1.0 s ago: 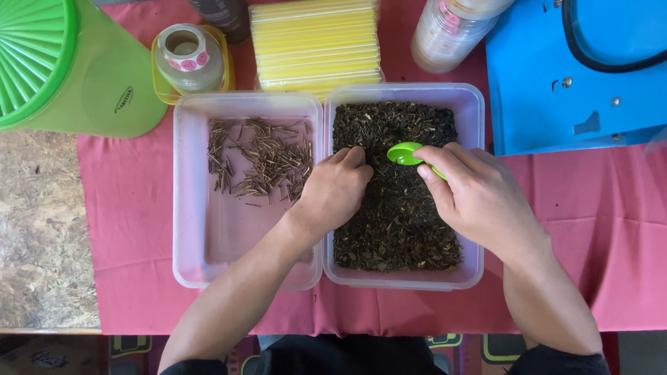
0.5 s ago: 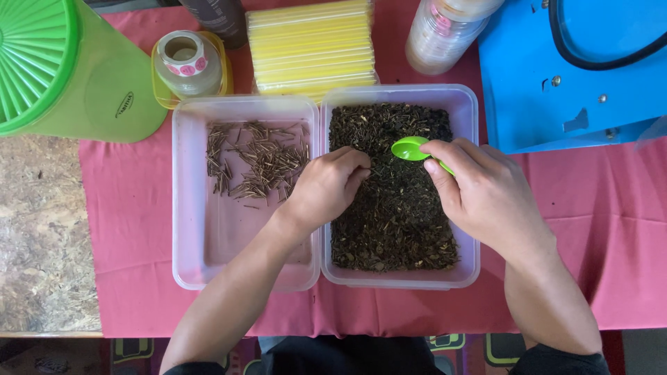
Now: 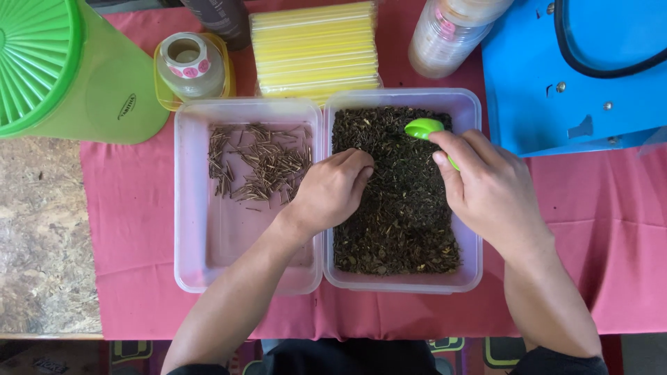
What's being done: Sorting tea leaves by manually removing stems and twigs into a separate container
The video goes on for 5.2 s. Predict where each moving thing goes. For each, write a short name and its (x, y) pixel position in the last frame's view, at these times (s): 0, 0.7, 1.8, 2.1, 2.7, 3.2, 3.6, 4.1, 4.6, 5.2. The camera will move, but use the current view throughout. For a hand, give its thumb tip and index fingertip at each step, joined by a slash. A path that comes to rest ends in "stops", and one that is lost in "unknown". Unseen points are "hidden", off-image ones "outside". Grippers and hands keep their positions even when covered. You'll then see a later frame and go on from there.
small green plastic spoon: (429, 131) (424, 146) (436, 159) (444, 156) (442, 129) (434, 158) (448, 119) (427, 113) (425, 152) (449, 134)
right hand: (438, 154)/(434, 140) (431, 161)/(420, 155) (441, 163)/(436, 160) (462, 160)/(452, 147) (450, 141)/(442, 129) (453, 164)/(442, 153) (460, 130)/(454, 119) (431, 129)/(430, 116) (443, 160)/(430, 148) (465, 142)/(454, 129)

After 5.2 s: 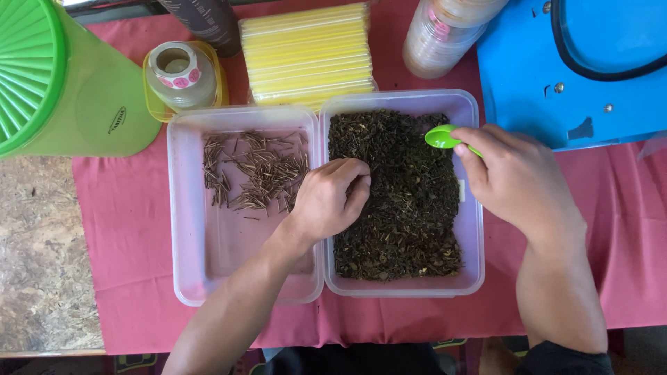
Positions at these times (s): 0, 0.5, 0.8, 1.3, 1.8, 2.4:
small green plastic spoon: (447, 139) (433, 165) (437, 157) (443, 120) (443, 114) (439, 168)
right hand: (463, 148)/(451, 133) (439, 163)/(433, 165) (454, 160)/(444, 154) (451, 143)/(447, 124) (467, 146)/(445, 120) (450, 167)/(445, 172)

